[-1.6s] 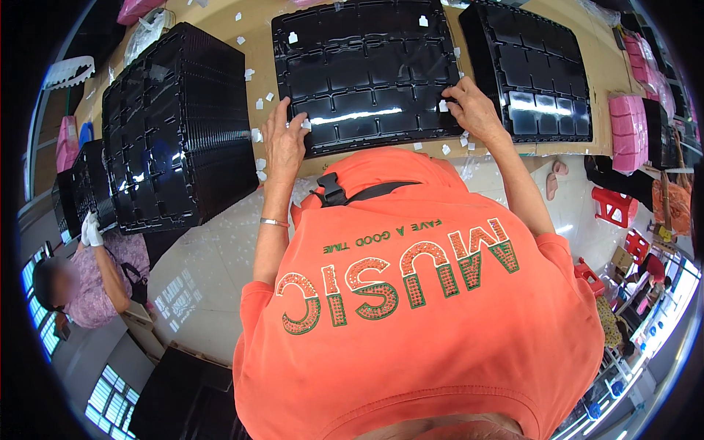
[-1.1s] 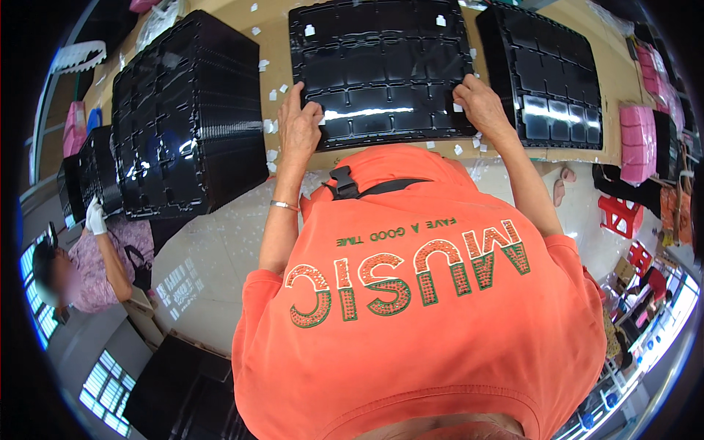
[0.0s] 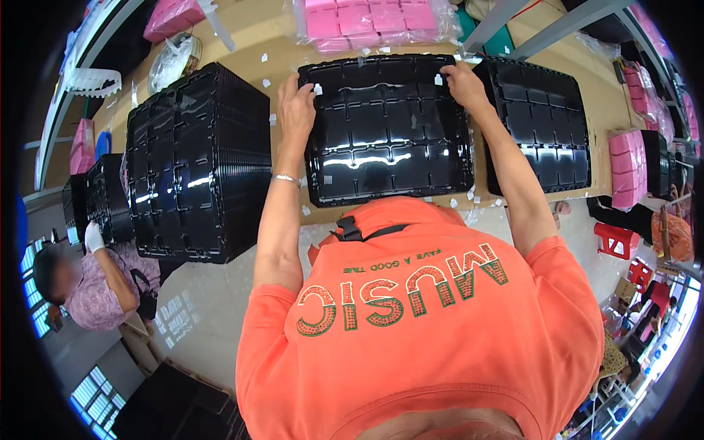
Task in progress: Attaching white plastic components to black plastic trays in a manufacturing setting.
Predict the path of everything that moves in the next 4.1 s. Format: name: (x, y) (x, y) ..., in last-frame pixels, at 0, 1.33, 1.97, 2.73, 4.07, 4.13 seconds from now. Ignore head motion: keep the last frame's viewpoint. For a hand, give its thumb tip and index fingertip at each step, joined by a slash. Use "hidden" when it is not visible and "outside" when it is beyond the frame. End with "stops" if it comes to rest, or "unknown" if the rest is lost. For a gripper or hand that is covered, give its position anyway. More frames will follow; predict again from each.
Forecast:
left hand: (312, 98)/(311, 88) (319, 93)/(320, 84) (319, 88)/(320, 83) (303, 191)/(303, 191) (356, 17)/(377, 29) (336, 16)/(356, 24)
right hand: (450, 76)/(445, 71) (445, 77)/(446, 77) (450, 84)/(450, 84) (464, 75)/(465, 75) outside/(436, 0) outside/(439, 2)

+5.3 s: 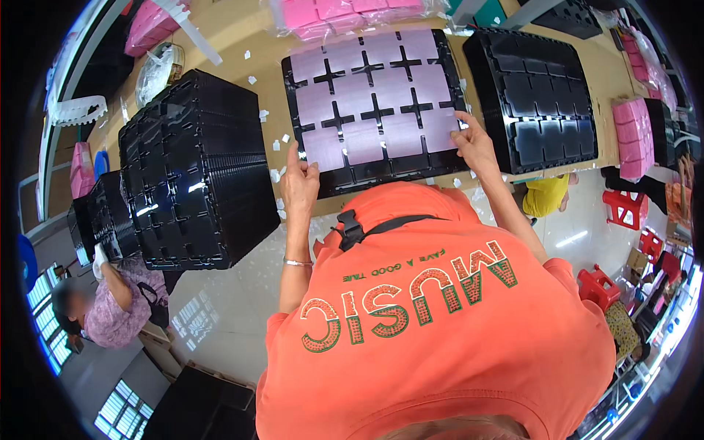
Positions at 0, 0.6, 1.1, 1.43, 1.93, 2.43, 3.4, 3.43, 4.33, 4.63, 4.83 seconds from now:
left hand: (314, 165)/(296, 145) (319, 171)/(303, 149) (318, 178)/(303, 154) (320, 181)/(306, 158) (351, 185)/(334, 164) (347, 194)/(332, 180) (333, 94)/(317, 81) (331, 95)/(315, 82) (332, 91)/(314, 81) (308, 99)/(297, 95) (297, 111)/(294, 113)
right hand: (452, 136)/(456, 116) (459, 142)/(465, 122) (460, 145)/(463, 123) (458, 146)/(464, 124) (468, 162)/(455, 143) (474, 162)/(460, 146) (443, 72)/(430, 58) (443, 71)/(430, 57) (436, 69)/(427, 56) (449, 78)/(445, 65) (452, 81)/(456, 75)

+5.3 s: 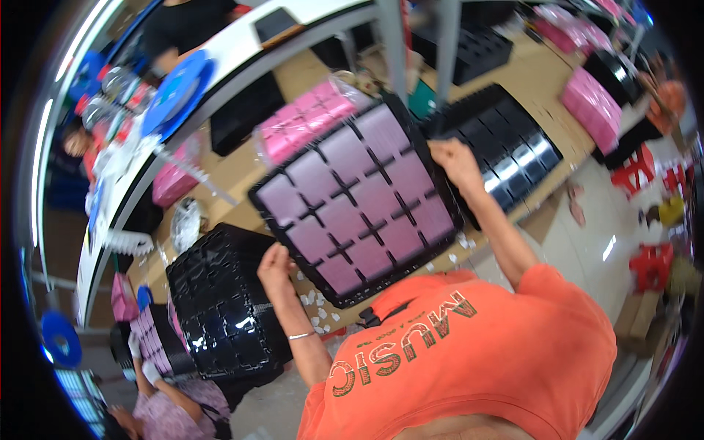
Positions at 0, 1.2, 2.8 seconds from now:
black plastic tray: (355, 200) (492, 154) (506, 145)
white strip of adhesive tabs: (187, 167) (187, 167) (208, 178)
left hand: (285, 245)/(284, 242) (452, 192)/(456, 185) (236, 221)/(240, 219)
right hand: (436, 150)/(431, 145) (556, 148)/(549, 134) (220, 69)/(213, 63)

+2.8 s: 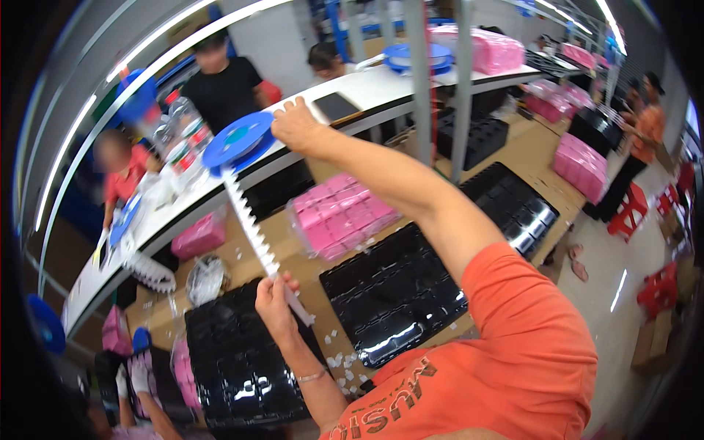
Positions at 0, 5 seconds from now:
white strip of adhesive tabs: (255, 233) (277, 236)

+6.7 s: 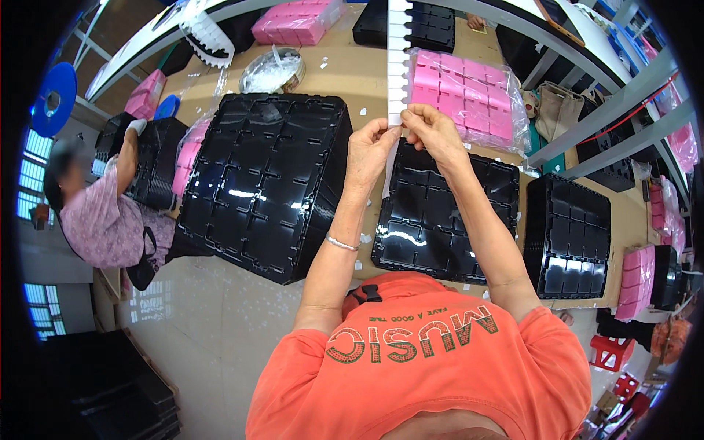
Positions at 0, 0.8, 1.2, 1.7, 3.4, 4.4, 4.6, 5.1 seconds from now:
white strip of adhesive tabs: (397, 71) (388, 89) (389, 92) (392, 82) (385, 84) (389, 85) (395, 76) (385, 98)
small white tab: hidden hidden hidden hidden hidden hidden (382, 112) (388, 187)
left hand: (399, 129)/(399, 123) (384, 126)/(380, 116) (371, 123)/(377, 122) (376, 123)/(383, 125) (372, 136)/(380, 134) (376, 137)/(384, 133) (380, 138)/(386, 135) (373, 125)/(375, 119)
right hand: (404, 114)/(402, 116) (418, 155)/(422, 152) (412, 164)/(415, 158) (412, 160)/(415, 151) (422, 172)/(420, 150) (405, 151)/(400, 138) (388, 112)/(388, 113) (405, 183)/(409, 182)

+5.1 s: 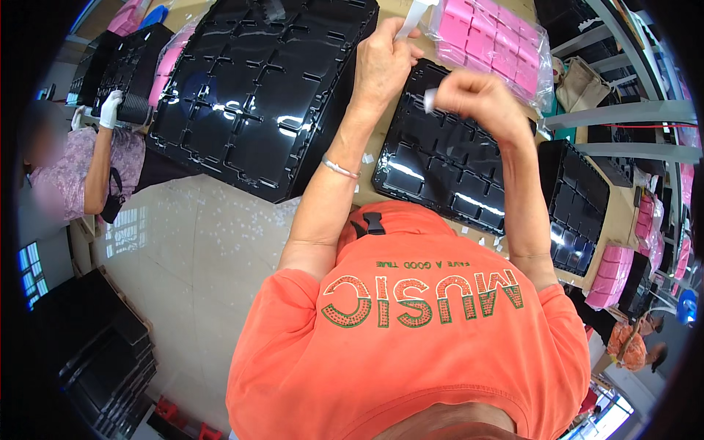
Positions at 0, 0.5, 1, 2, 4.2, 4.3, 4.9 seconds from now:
white strip of adhesive tabs: (415, 15) (413, 19) outside outside (543, 58) stops
small white tab: (429, 100) (402, 169) stops
small white tab: hidden hidden (435, 4) (526, 143) stops
left hand: (413, 32)/(414, 27) (415, 22)/(419, 25) (411, 36)/(416, 37) (405, 30)/(406, 29) (385, 165)/(383, 133) (387, 165)/(384, 132) (384, 152)/(367, 119)
right hand: (438, 103)/(441, 103) (403, 169)/(408, 158) (433, 6)/(431, 13) (518, 146)/(522, 141) (496, 199)/(504, 195) stops

